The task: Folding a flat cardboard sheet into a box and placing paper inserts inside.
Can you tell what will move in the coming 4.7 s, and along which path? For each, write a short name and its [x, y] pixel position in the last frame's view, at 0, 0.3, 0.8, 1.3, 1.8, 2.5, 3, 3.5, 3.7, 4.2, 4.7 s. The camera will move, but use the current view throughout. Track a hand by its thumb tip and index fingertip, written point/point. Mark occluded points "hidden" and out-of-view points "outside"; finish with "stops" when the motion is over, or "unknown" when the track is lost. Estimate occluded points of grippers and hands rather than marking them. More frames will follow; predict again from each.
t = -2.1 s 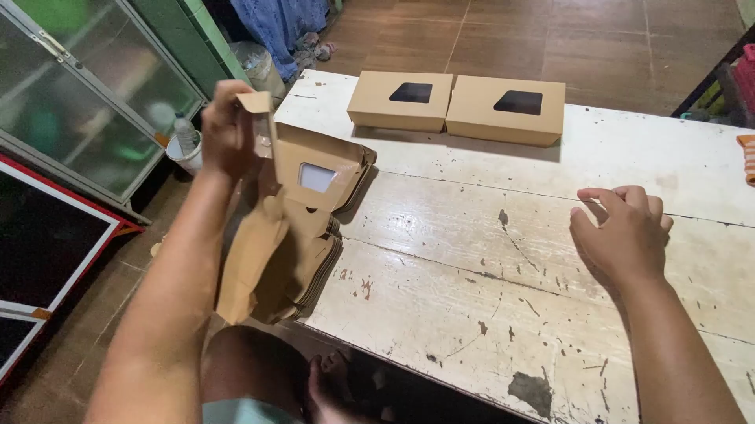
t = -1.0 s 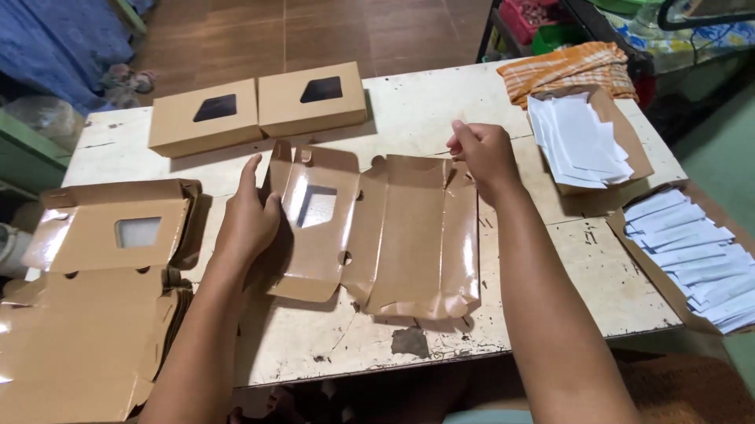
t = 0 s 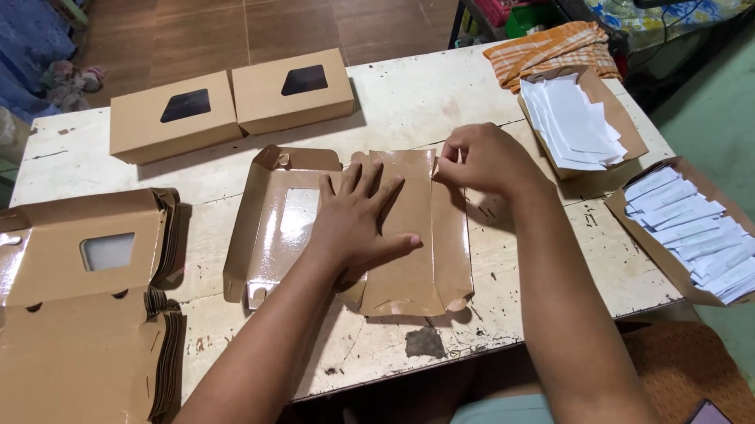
brown cardboard box blank with window: [360, 233] [359, 232] [358, 232] [364, 237] [366, 235] [366, 239] [364, 240] [367, 242] [371, 244] [374, 247] [370, 253]
left hand: [420, 244]/[401, 179] [413, 228]/[400, 181] [404, 215]/[400, 181] [402, 219]/[406, 177] [401, 213]/[377, 187] [368, 188]/[378, 182] [361, 185]/[352, 171] [371, 187]/[350, 173] [377, 192]/[357, 175] [382, 198]/[363, 175] [369, 199]/[366, 173]
right hand: [441, 161]/[451, 175] [439, 193]/[445, 201] [438, 209]/[446, 201] [462, 181]/[444, 156] [467, 175]/[445, 154] [412, 191]/[429, 197] [399, 212]/[421, 207] [406, 213]/[422, 202] [425, 180]/[427, 175] [430, 180]/[421, 167] [390, 205]/[402, 203]

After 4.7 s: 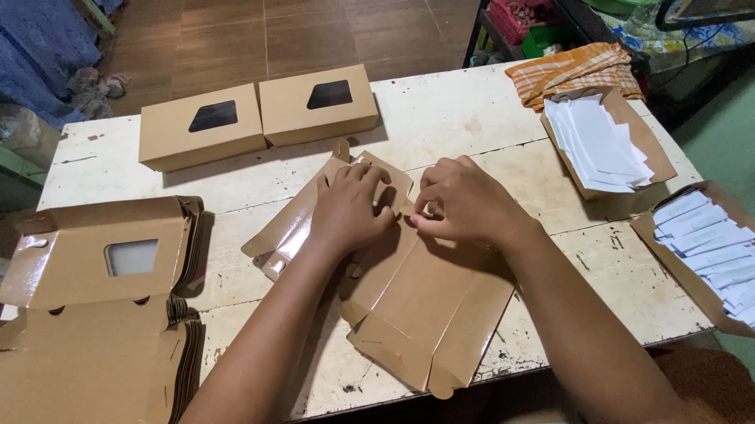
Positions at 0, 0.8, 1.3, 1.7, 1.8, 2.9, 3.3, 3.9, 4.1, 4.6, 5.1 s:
brown cardboard box blank with window: [389, 266] [391, 270] [400, 281] [404, 282] [404, 282] [407, 285] [408, 284] [418, 279] [418, 280] [417, 286] [416, 288]
left hand: [390, 212]/[387, 185] [388, 215]/[366, 181] [395, 232]/[391, 203] [402, 231]/[400, 206] [403, 231]/[401, 206] [404, 229]/[393, 208] [405, 231]/[395, 207] [402, 229]/[403, 202] [404, 231]/[406, 205] stops
right hand: [412, 219]/[423, 217] [429, 204]/[432, 200] [435, 189]/[433, 185] [426, 192]/[424, 183] [422, 193]/[422, 184] [426, 179]/[422, 169] [434, 181]/[429, 165] [435, 157]/[437, 144] [432, 157]/[430, 145] [431, 171]/[428, 165] [426, 180]/[426, 162]

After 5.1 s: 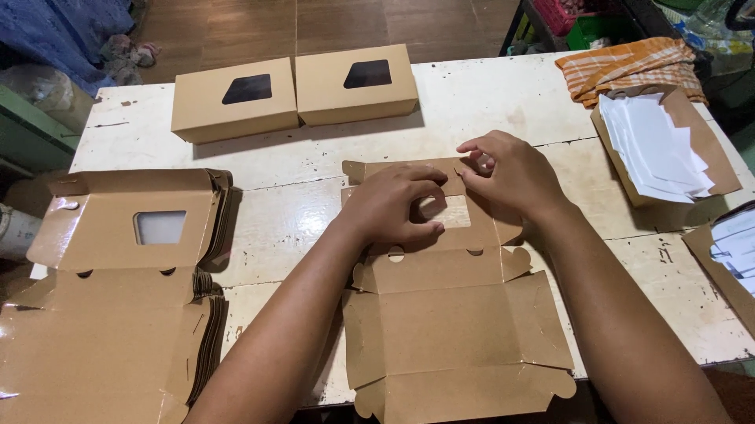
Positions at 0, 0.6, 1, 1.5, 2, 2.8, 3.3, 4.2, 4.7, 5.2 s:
left hand: [437, 229]/[440, 201] [439, 207]/[436, 190] [397, 176]/[391, 125] [402, 177]/[417, 140] [410, 169]/[404, 135] [383, 167]/[397, 176] [381, 199]/[394, 177] [403, 198]/[407, 167] [423, 250]/[424, 211] [406, 230]/[419, 178]
right hand: [462, 173]/[463, 154] [506, 163]/[496, 155] [499, 162]/[488, 142] [463, 180]/[456, 152] [462, 181]/[451, 153] [453, 188]/[453, 178] [451, 195]/[450, 190] [467, 171]/[452, 158] [449, 194]/[447, 170] [442, 246]/[435, 195]

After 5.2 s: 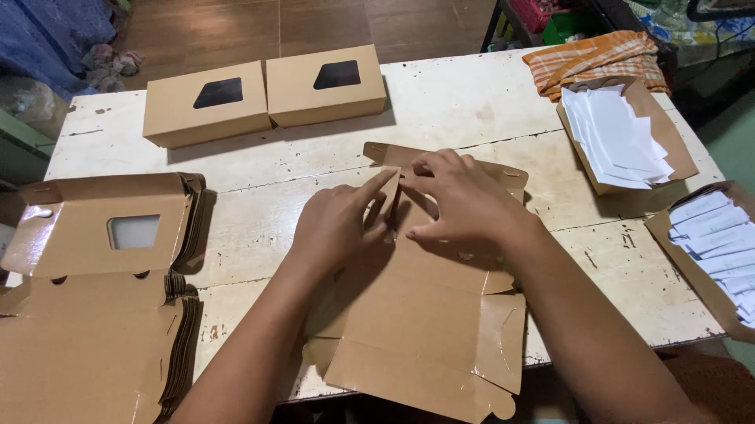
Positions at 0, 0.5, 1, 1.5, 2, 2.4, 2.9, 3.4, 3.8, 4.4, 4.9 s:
brown cardboard box blank with window: [421, 277] [422, 280] [421, 269] [426, 265] [424, 264] [423, 259] [419, 249] [430, 237] [431, 236] [430, 232] [439, 229]
left hand: [378, 225]/[389, 174] [352, 210]/[348, 171] [383, 245]/[392, 205] [387, 244]/[400, 210] [382, 244]/[400, 202] [375, 209]/[392, 166] [362, 204]/[357, 158] [385, 223]/[393, 180] [378, 236]/[393, 206] [346, 216]/[381, 176] [336, 192]/[362, 160]
right hand: [414, 239]/[406, 190] [393, 270]/[386, 199] [392, 245]/[399, 183] [401, 234]/[407, 177] [407, 228]/[411, 176] [403, 227]/[416, 208] [378, 253]/[382, 198] [396, 226]/[402, 174] [396, 225]/[408, 171] [396, 220]/[414, 172] [393, 254]/[386, 192]

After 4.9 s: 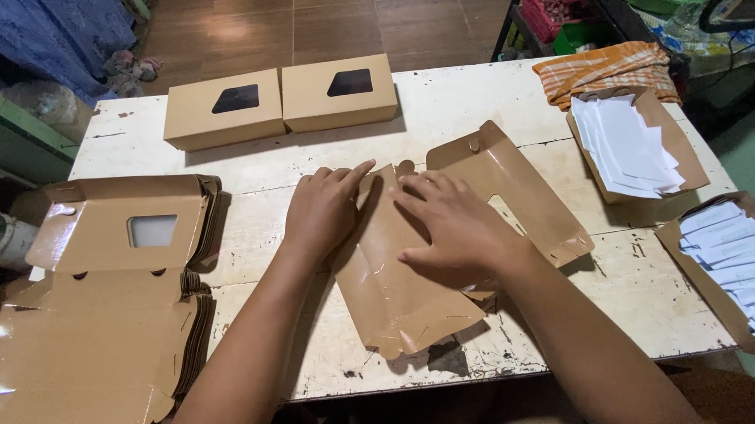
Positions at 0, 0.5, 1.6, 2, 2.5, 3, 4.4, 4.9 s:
brown cardboard box blank with window: [446, 236] [456, 229] [459, 226] [454, 230] [456, 227] [460, 230] [441, 223] [447, 217]
left hand: [345, 197]/[371, 166] [337, 197]/[344, 148] [348, 195]/[347, 195] [334, 188]/[335, 173] [331, 188]/[324, 145] [384, 219]/[393, 168] [336, 189]/[333, 183] [395, 193]/[387, 167]
right hand: [400, 258]/[394, 198] [400, 257]/[406, 193] [405, 252]/[408, 190] [398, 282]/[396, 201] [396, 279]/[393, 200] [413, 261]/[397, 201] [431, 232]/[426, 201] [427, 223]/[420, 206]

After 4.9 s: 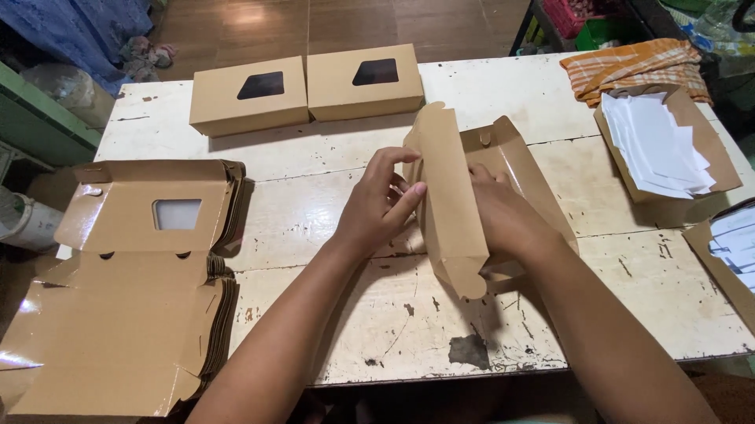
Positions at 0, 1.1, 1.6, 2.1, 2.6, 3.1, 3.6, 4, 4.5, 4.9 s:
brown cardboard box blank with window: [472, 212] [478, 213] [498, 191] [497, 197] [455, 241] [431, 274] [425, 255] [429, 241] [413, 237] [404, 235]
left hand: [422, 186]/[414, 159] [443, 224]/[434, 157] [441, 229]/[443, 168] [440, 235]/[458, 191] [344, 142]/[354, 116] [385, 192]/[403, 160] [360, 177]/[373, 167] [376, 204]/[387, 188] [382, 224]/[353, 200] [374, 225]/[333, 201]
right hand: [451, 217]/[443, 200] [464, 216]/[465, 190] [469, 228]/[470, 200] [439, 251]/[445, 206] [428, 261]/[434, 210] [436, 295]/[391, 264] [429, 275]/[421, 233] [430, 274]/[428, 228] [421, 258]/[411, 220] [477, 168]/[499, 161]

